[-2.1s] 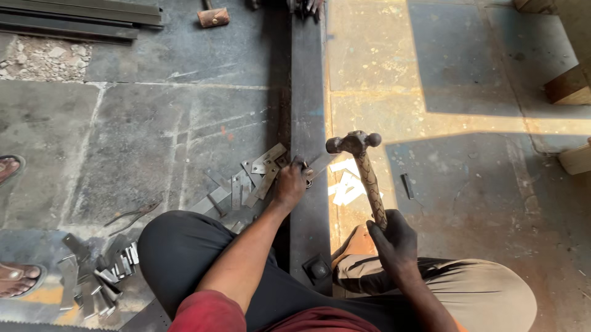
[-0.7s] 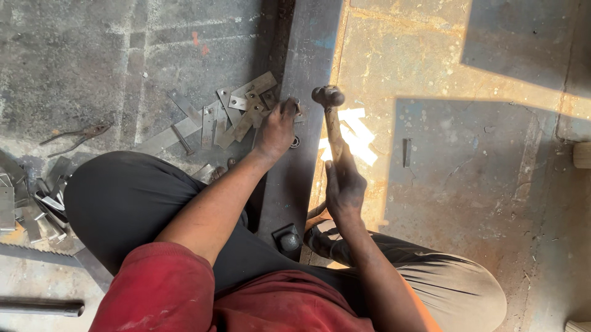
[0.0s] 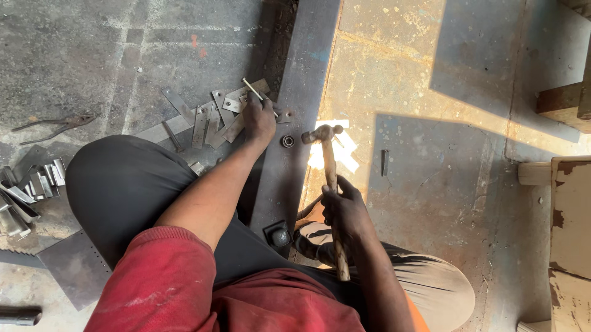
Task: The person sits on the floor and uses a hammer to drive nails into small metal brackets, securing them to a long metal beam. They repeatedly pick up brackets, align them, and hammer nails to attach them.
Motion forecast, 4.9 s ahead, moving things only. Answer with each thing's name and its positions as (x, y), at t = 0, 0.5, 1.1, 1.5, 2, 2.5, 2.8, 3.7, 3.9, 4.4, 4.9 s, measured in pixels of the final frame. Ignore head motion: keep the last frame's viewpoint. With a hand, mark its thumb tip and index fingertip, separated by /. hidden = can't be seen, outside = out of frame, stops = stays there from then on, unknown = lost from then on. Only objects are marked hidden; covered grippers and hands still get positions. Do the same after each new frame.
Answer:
ball-peen hammer with wooden handle: (331, 175) (312, 219) (312, 221) (312, 221) (312, 221) (312, 221) (312, 221) (312, 221) (312, 221) (312, 221) (319, 229)
long steel nail: (258, 95) (256, 108) (265, 121) (266, 123) (263, 110) (249, 92) (273, 111) (288, 114) (292, 120) (292, 121) (295, 124)
small flat metal strip: (282, 116) (238, 122) stops
small flat metal strip: hidden hidden (340, 133) (335, 134) (327, 124) (310, 137) (308, 137) (304, 136) (305, 137) (305, 139) (314, 146)
left hand: (271, 97)/(265, 96) (268, 113)/(255, 116) (268, 126)/(256, 126) (266, 132)/(254, 130) (266, 116)/(256, 115) (261, 104)/(260, 102) (281, 115)/(278, 111) (295, 122)/(291, 118) (299, 129)/(298, 123) (298, 129)/(298, 123) (298, 133)/(294, 120)
right hand: (323, 190)/(327, 179) (315, 223)/(315, 233) (341, 144)/(347, 141) (345, 144)/(349, 140) (333, 139)/(333, 132) (317, 150)/(323, 132) (319, 149)/(320, 131) (316, 148)/(315, 132) (317, 148)/(315, 132) (316, 148)/(315, 133) (313, 221)/(320, 200)

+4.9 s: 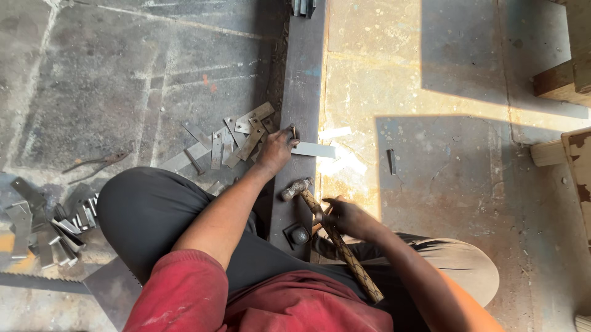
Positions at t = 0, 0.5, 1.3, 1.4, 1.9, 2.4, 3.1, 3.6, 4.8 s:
ball-peen hammer with wooden handle: (326, 224) (354, 173) (420, 132) (332, 148) (481, 181) (348, 157) (344, 165) (347, 162) (333, 159)
long steel nail: (294, 132) (289, 129) (294, 135) (294, 135) (297, 136) (291, 145) (296, 146) (296, 131) (301, 134)
small flat metal strip: (313, 149) (308, 147) (310, 145) (308, 143) (313, 147) (308, 154) (311, 154) (315, 140) (264, 133)
left hand: (297, 139)/(292, 129) (294, 137)/(292, 132) (287, 140)/(301, 126) (285, 138)/(301, 123) (287, 142)/(301, 128) (288, 145)/(295, 137) (288, 149)/(295, 138) (294, 131)/(295, 128) (291, 143)/(295, 131)
right hand: (318, 216)/(324, 197) (350, 207)/(361, 183) (378, 167)/(390, 156) (348, 184)/(349, 159) (426, 167)/(451, 151) (357, 192)/(365, 164) (356, 195)/(360, 164) (342, 195)/(344, 184) (328, 182)/(325, 176)

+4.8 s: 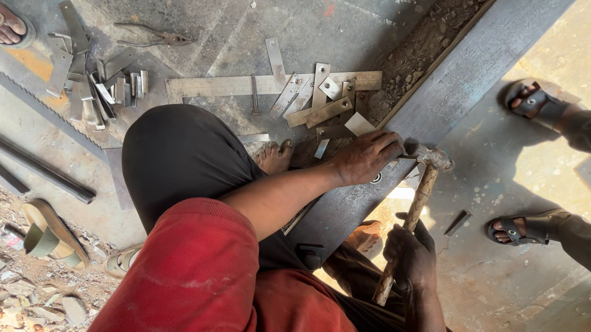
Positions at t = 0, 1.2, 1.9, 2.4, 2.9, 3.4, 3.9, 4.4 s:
ball-peen hammer with wooden handle: (417, 205) (460, 230) (445, 228) (439, 214) (444, 226) (371, 222) (376, 223) (364, 235)
long steel nail: (404, 157) (401, 124) hidden hidden hidden (398, 94) (372, 90) (349, 87)
small flat metal strip: (363, 127) (394, 135) (405, 123) (405, 125) (399, 129) (388, 122) (368, 98) hidden
left hand: (384, 158)/(400, 149) (387, 132)/(398, 124) (389, 126)/(396, 120) (396, 128)/(409, 117) (397, 124)/(406, 108) (393, 127)/(380, 97) (365, 103)/(343, 96) (361, 103)/(340, 101)
right hand: (397, 227)/(396, 216) (406, 220)/(415, 217) (394, 205)/(415, 190) (395, 201)/(412, 187) (393, 206)/(409, 197) (350, 207)/(349, 217) (353, 225)/(357, 220) (345, 207)/(352, 209)

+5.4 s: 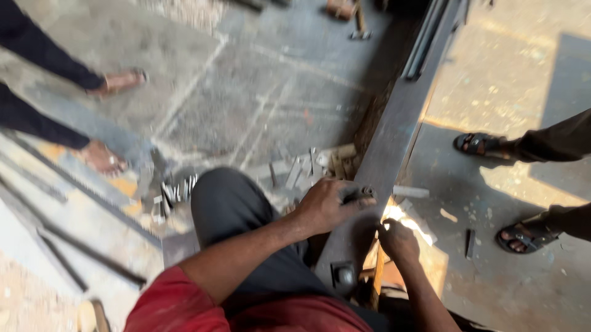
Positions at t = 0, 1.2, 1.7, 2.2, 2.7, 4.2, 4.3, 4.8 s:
long steel nail: hidden hidden (394, 99) (534, 154) (513, 114) (569, 138) (567, 144) (549, 157)
dark hex-head bolt: (312, 161) (270, 165) (390, 124) (523, 186) outside outside outside (558, 179)
left hand: (369, 208)/(361, 205) (274, 167)/(273, 169) (405, 110)/(413, 115) (542, 169)/(540, 185) (520, 124)/(529, 112) (539, 144)/(554, 135) (535, 153)/(550, 142) (525, 158)/(542, 154)
right hand: (378, 226)/(385, 226) (360, 197)/(371, 208) (377, 182)/(390, 187) (558, 165)/(546, 152) (569, 174)/(564, 167) outside outside (582, 161)/(574, 158)

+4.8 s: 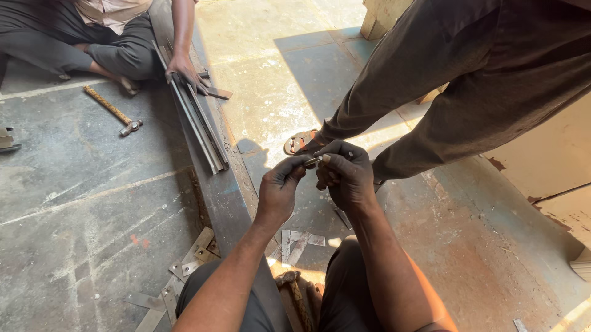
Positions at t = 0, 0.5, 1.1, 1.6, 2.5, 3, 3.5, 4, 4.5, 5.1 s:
long steel nail: (312, 160) (309, 165) (313, 159) (314, 156) (318, 156) (301, 158) (224, 185) (204, 256) (213, 258) (200, 233)
dark hex-head bolt: (324, 177) (334, 188) (332, 184) (326, 180) (330, 176) (314, 183) (361, 242) (249, 253) (239, 255) (237, 214)
left hand: (305, 168)/(311, 157) (301, 168)/(307, 161) (304, 164)/(310, 157) (307, 164)/(313, 154) (313, 173)/(320, 161) (306, 178)/(304, 170) (240, 197)/(242, 192) (237, 253)/(235, 236) (249, 267)/(244, 249) (245, 234)/(240, 221)
right hand: (325, 155)/(320, 155) (321, 162)/(323, 164) (325, 155)/(325, 159) (320, 150)/(318, 152) (327, 150)/(320, 147) (310, 168)/(306, 156) (375, 246)/(396, 246) (252, 248)/(246, 232) (252, 254)/(244, 232) (274, 216)/(276, 192)

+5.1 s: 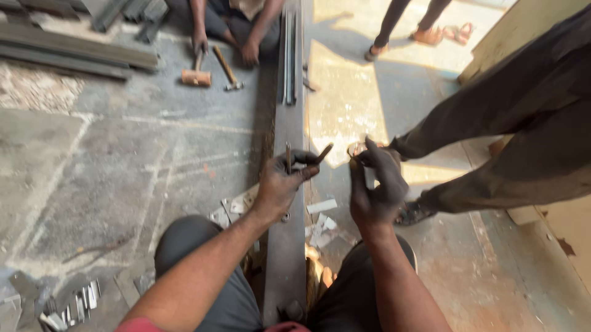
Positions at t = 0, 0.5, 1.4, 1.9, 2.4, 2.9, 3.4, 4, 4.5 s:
long steel nail: (288, 159) (263, 107) (286, 129) (257, 91) (216, 120) (162, 173) (201, 182) (188, 169) (159, 146)
dark hex-head bolt: (319, 157) (297, 94) (321, 120) (303, 78) (244, 105) (174, 177) hidden hidden hidden
left hand: (319, 173)/(318, 164) (302, 109)/(296, 103) (322, 135)/(320, 128) (296, 89)/(310, 89) (244, 122)/(246, 120) (171, 184)/(159, 184) (199, 189)/(194, 188) (192, 179)/(194, 170) (170, 162)/(164, 138)
right hand: (355, 156)/(367, 134) (405, 218)/(477, 209) (381, 210)/(393, 191) (327, 145)/(327, 147) (341, 151)/(342, 154) (394, 160)/(392, 160) (372, 168)/(374, 167) (368, 168)/(372, 167) (367, 167)/(369, 166)

